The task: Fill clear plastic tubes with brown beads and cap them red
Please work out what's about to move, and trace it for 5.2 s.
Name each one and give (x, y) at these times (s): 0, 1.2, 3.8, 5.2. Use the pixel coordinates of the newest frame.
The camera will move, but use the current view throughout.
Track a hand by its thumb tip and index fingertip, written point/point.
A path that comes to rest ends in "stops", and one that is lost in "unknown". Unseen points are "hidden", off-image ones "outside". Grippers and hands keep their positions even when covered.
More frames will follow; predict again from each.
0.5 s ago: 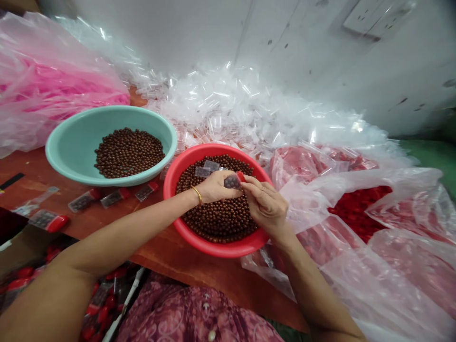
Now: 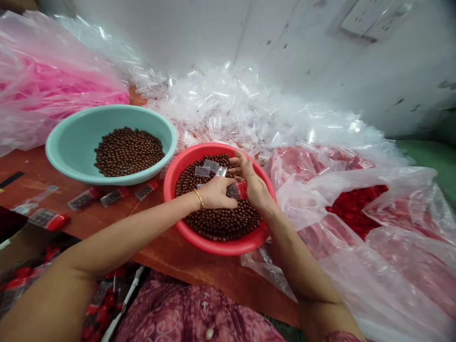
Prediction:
clear plastic tube: (233, 191) (122, 203) hidden (103, 190)
clear plastic tube: (222, 172) (222, 172) (232, 178) (229, 195)
red plastic cap: (242, 191) (133, 198) hidden (115, 192)
bunch of red plastic caps: hidden hidden (402, 186) (234, 181)
left hand: (237, 204)/(233, 197) (134, 201)/(126, 202) (232, 188)/(234, 184) (237, 206)/(232, 202)
right hand: (250, 159)/(232, 154) (259, 174)/(257, 170) (368, 188)/(384, 175) (234, 205)/(241, 202)

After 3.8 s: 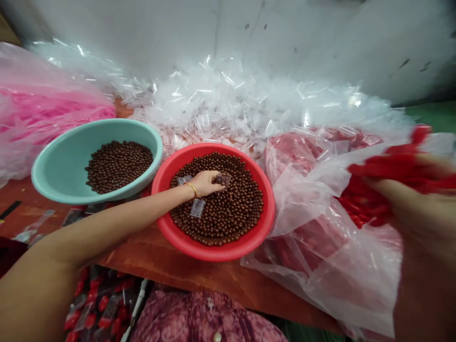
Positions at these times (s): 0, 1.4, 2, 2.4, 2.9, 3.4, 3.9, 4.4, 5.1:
clear plastic tube: (223, 179) (215, 200) (215, 192) (214, 190) (213, 191) (211, 196) (211, 199) (208, 187) hidden
bunch of red plastic caps: (399, 166) (213, 186) stops
red plastic cap: hidden (240, 199) (235, 188) (214, 176) (213, 178) (208, 183) (218, 200) (214, 180) (142, 198)
left hand: (223, 189)/(225, 185) (224, 211)/(221, 205) (221, 201)/(222, 196) (221, 199)/(225, 189) (220, 201)/(222, 196) (214, 203)/(215, 200) (224, 212)/(218, 205) (217, 186)/(217, 188) (143, 206)/(143, 199)
right hand: (363, 172)/(379, 155) (220, 211)/(230, 205) (236, 179)/(236, 182) (221, 183)/(213, 177) (221, 186)/(212, 176) (212, 191)/(206, 179) (214, 173)/(203, 177) (207, 196)/(211, 168) (224, 191)/(227, 189)

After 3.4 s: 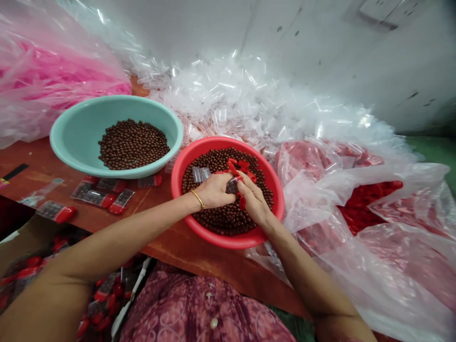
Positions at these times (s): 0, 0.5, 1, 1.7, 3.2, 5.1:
clear plastic tube: (232, 186) (234, 190) (232, 178) hidden hidden (141, 205)
clear plastic tube: (208, 201) (208, 201) (208, 201) (208, 201) (242, 174) (238, 174)
red plastic cap: (235, 173) (246, 190) (240, 172) (165, 178) hidden (154, 202)
red plastic cap: hidden hidden hidden (242, 176) hidden (251, 164)
left hand: (232, 194)/(232, 191) (243, 203)/(237, 196) (238, 178)/(236, 181) (165, 186)/(162, 180) (249, 185)/(246, 175) (241, 186)/(243, 180)
right hand: (236, 181)/(226, 170) (247, 164)/(228, 167) (226, 186)/(235, 160) (237, 185)/(239, 184) unknown

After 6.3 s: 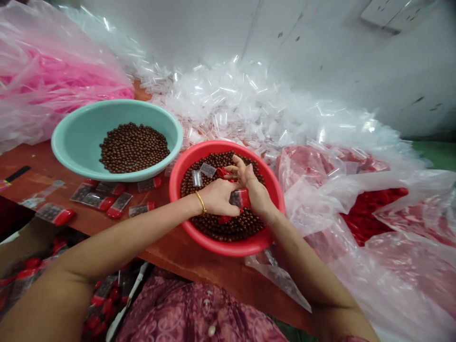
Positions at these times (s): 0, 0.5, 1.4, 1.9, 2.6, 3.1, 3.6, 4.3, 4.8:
clear plastic tube: (236, 198) (232, 195) (137, 211) stops
clear plastic tube: (197, 179) (197, 179) (197, 179) (202, 178) (222, 180) (242, 182) (243, 182) (236, 178) (234, 179)
red plastic cap: (245, 198) (243, 194) (151, 210) (152, 205) stops
red plastic cap: hidden hidden (241, 179) (246, 168) (253, 163) (267, 163) (279, 160) (248, 176) (259, 171)
left hand: (234, 209)/(234, 204) (229, 204)/(227, 201) (140, 204)/(133, 199) (201, 176)/(198, 178) (232, 199)/(231, 200) (249, 198)/(246, 185) (251, 191)/(243, 190) (251, 191)/(246, 183) (238, 191)/(238, 185)
right hand: (248, 163)/(228, 156) (269, 155)/(227, 160) (237, 196)/(237, 194) (248, 176)/(247, 178) (255, 171)/(253, 173) (268, 168)/(260, 167) (269, 168)/(260, 165) (249, 182)/(250, 180) (257, 185)/(251, 179)

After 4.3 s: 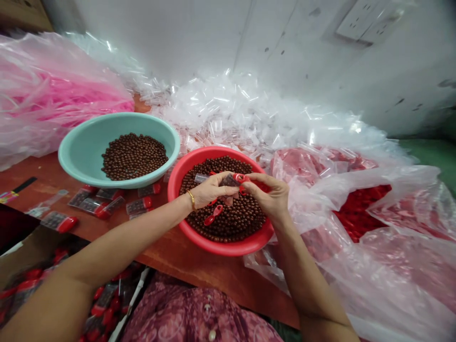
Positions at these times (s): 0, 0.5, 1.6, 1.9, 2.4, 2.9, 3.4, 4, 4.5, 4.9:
clear plastic tube: (229, 181) (229, 182) (226, 177) (229, 183) (228, 189) (231, 197) (229, 207) (144, 214) (139, 211) (134, 209)
clear plastic tube: (202, 179) (202, 179) (202, 179) (202, 179) (202, 179) (202, 179) (202, 179) (202, 179) (208, 177) (216, 174)
red plastic cap: (241, 179) (252, 173) (250, 170) (241, 173) (237, 187) (239, 196) (236, 207) (151, 213) stops
red plastic cap: hidden hidden hidden hidden hidden hidden hidden (211, 218) (225, 219) (228, 220)
left hand: (243, 191)/(239, 185) (233, 193)/(233, 187) (230, 193)/(233, 184) (232, 195)/(235, 187) (232, 201)/(233, 196) (232, 209)/(230, 206) (231, 214)/(231, 209) (144, 206)/(141, 204) (206, 180)/(205, 183) unknown
right hand: (241, 183)/(243, 182) (250, 186)/(244, 181) (240, 176)/(237, 173) (246, 175)/(237, 178) (240, 194)/(231, 183) (245, 189)/(233, 192) (236, 172)/(221, 165) (217, 209)/(214, 211) (222, 211)/(226, 208) (224, 214)/(233, 207)

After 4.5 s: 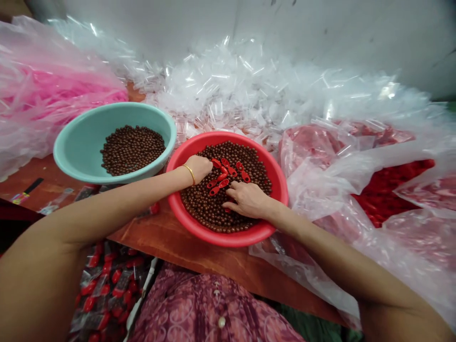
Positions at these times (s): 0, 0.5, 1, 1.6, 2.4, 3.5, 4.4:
clear plastic tube: (209, 166) (218, 162) (227, 157) (234, 166) (229, 165) (230, 189) (134, 203)
red plastic cap: (229, 208) (232, 209) (221, 204) (250, 175) (247, 158) (240, 190) (145, 200)
right hand: (225, 201)/(229, 197) (227, 203)/(237, 195) (225, 212)/(233, 204) (249, 179)/(249, 172) (251, 156)/(235, 147) (231, 151)/(215, 150) (222, 187)/(221, 188)

